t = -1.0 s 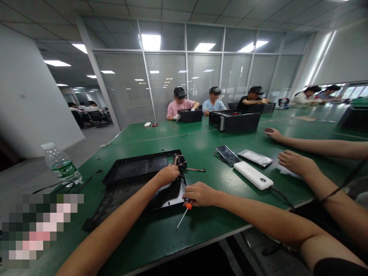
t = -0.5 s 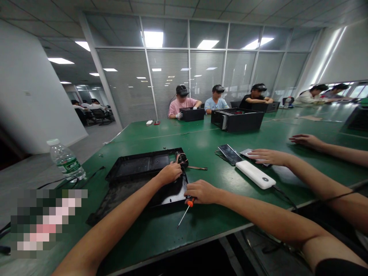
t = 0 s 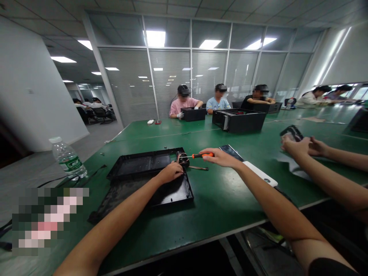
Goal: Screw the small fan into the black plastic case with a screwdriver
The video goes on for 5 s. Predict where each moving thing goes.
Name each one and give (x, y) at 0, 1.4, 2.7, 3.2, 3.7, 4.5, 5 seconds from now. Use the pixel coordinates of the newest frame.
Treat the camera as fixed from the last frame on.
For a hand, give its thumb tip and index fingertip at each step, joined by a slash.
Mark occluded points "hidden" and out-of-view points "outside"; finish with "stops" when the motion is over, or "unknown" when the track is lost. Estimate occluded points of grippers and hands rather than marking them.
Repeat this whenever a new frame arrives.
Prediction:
orange-handled screwdriver: (194, 156) (183, 157) (181, 178) (182, 207) (181, 210) (185, 208) (187, 197)
black plastic panel with small circuit board: (146, 195) (146, 195) (146, 195) (146, 195) (146, 195) (149, 196) (152, 190)
left hand: (183, 174)/(184, 176) (182, 174)/(184, 169) (183, 174)/(186, 173) (181, 174)/(181, 174) (182, 173)/(183, 173) (175, 182)/(171, 183) (160, 165)/(162, 161)
right hand: (205, 159)/(201, 156) (179, 156)/(183, 151) (192, 189)/(186, 182) (191, 203)/(184, 198) (187, 206)/(187, 200) (192, 204)/(193, 197) (194, 199)/(198, 192)

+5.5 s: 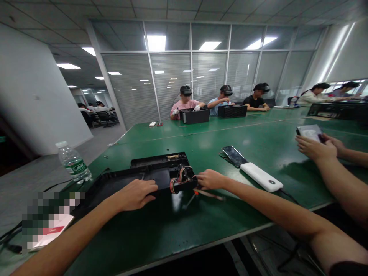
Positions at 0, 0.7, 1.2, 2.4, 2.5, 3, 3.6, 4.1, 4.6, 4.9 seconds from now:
orange-handled screwdriver: (195, 193) (187, 204) (183, 197) (183, 197) (183, 197) (188, 204) (191, 171) (188, 159) (186, 161) (186, 162)
black plastic case with coloured wires: (138, 185) (143, 191) (142, 188) (146, 198) stops
left hand: (155, 197)/(154, 196) (153, 196)/(153, 192) (145, 184)/(147, 186) (179, 167)/(181, 167) (179, 167)/(181, 167) (181, 170)/(184, 170) (182, 174)/(185, 174) stops
right hand: (199, 191)/(199, 185) (190, 201)/(191, 195) (188, 195)/(188, 189) (188, 194)/(188, 189) (188, 194)/(188, 189) (192, 201)/(190, 196) (195, 175)/(194, 168) (190, 145)/(192, 150) (189, 149)/(189, 153) (187, 151)/(189, 153)

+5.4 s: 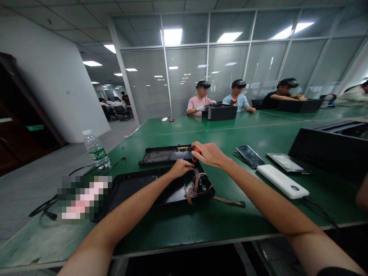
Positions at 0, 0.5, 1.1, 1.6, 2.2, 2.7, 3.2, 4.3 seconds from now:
orange-handled screwdriver: (195, 159) (203, 141) (202, 210) (196, 191) (217, 192) (202, 206) (204, 199) (206, 201)
black plastic case with coloured wires: (159, 189) (159, 189) (166, 188) (169, 177) (170, 153) stops
black plastic panel with small circuit board: (167, 155) (167, 155) (170, 154) (165, 151) (159, 173) (161, 182) stops
left hand: (193, 169)/(195, 168) (183, 170)/(183, 171) (176, 165)/(174, 163) (172, 155)/(173, 154) (163, 189)/(160, 190) (172, 192)/(172, 193) (185, 171)/(186, 173) (198, 168)/(196, 170)
right hand: (193, 153)/(193, 148) (213, 136)/(213, 136) (205, 209)/(204, 200) (200, 192)/(197, 185) (211, 187)/(213, 184) (201, 201)/(203, 198) (202, 197)/(202, 192) (204, 199)/(205, 194)

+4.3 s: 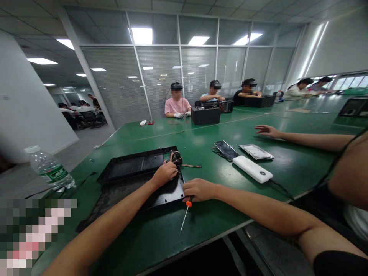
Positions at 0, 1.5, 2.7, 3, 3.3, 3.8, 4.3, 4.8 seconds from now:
orange-handled screwdriver: (189, 205) (188, 206) (187, 159) (183, 159) (184, 159) (183, 160) (180, 160) (178, 160)
left hand: (178, 172)/(176, 174) (178, 172)/(179, 174) (177, 173)/(177, 165) (177, 173)/(179, 166) (177, 173)/(179, 170) (178, 173)/(180, 170) (177, 173)/(179, 170) (177, 173)/(179, 164)
right hand: (186, 204)/(187, 198) (185, 204)/(188, 198) (189, 152)/(189, 154) (187, 150)/(187, 154) (186, 152)/(187, 155) (185, 152)/(186, 154) (178, 150)/(180, 148) (172, 155)/(179, 150)

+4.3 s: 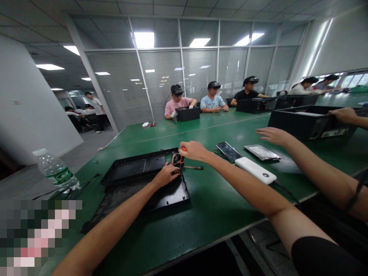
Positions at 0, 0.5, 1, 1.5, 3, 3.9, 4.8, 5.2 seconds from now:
orange-handled screwdriver: (182, 162) (179, 162) (185, 158) (186, 177) hidden (191, 201) (188, 199) (190, 197)
black plastic case with coloured wires: (143, 166) (143, 166) (143, 166) (143, 166) (130, 193) (139, 195) stops
left hand: (179, 175)/(181, 172) (179, 174)/(181, 165) (178, 174)/(181, 166) (172, 186)/(181, 179) (143, 214)/(145, 210) (154, 177)/(153, 179) (178, 170)/(179, 171) (179, 171)/(180, 173)
right hand: (180, 151)/(182, 150) (174, 157)/(180, 152) (187, 149)/(194, 150) (198, 176)/(191, 172) unknown

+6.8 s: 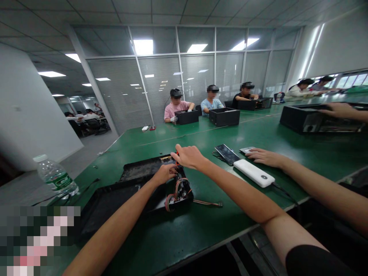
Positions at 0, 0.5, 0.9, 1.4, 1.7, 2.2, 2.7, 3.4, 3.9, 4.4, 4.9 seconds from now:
orange-handled screwdriver: (176, 166) (176, 165) (183, 160) (184, 213) (191, 219) (191, 206) (190, 180) (188, 213) (191, 213) (190, 211) (190, 209)
black plastic case with coloured wires: (138, 200) (138, 200) (138, 200) (132, 201) (136, 203) (143, 195) (141, 167) (140, 170) stops
black plastic panel with small circuit board: (149, 168) (149, 168) (149, 168) (149, 168) (150, 168) (148, 165) (138, 191) (135, 204) stops
left hand: (175, 176)/(178, 170) (174, 176)/(178, 171) (170, 173)/(171, 167) (152, 175)/(151, 176) (155, 176)/(155, 178) (153, 171)/(152, 169) (141, 208)/(140, 208) (170, 184)/(173, 183) (172, 181)/(176, 178) (174, 176)/(176, 178) (179, 179)/(178, 179)
right hand: (173, 155)/(178, 152) (174, 158)/(179, 155) (190, 156)/(191, 156) (183, 210)/(177, 198) (185, 213)/(189, 203) (187, 200)/(192, 194) (186, 175)/(182, 170) (184, 210)/(186, 204) (184, 209)/(187, 204) stops

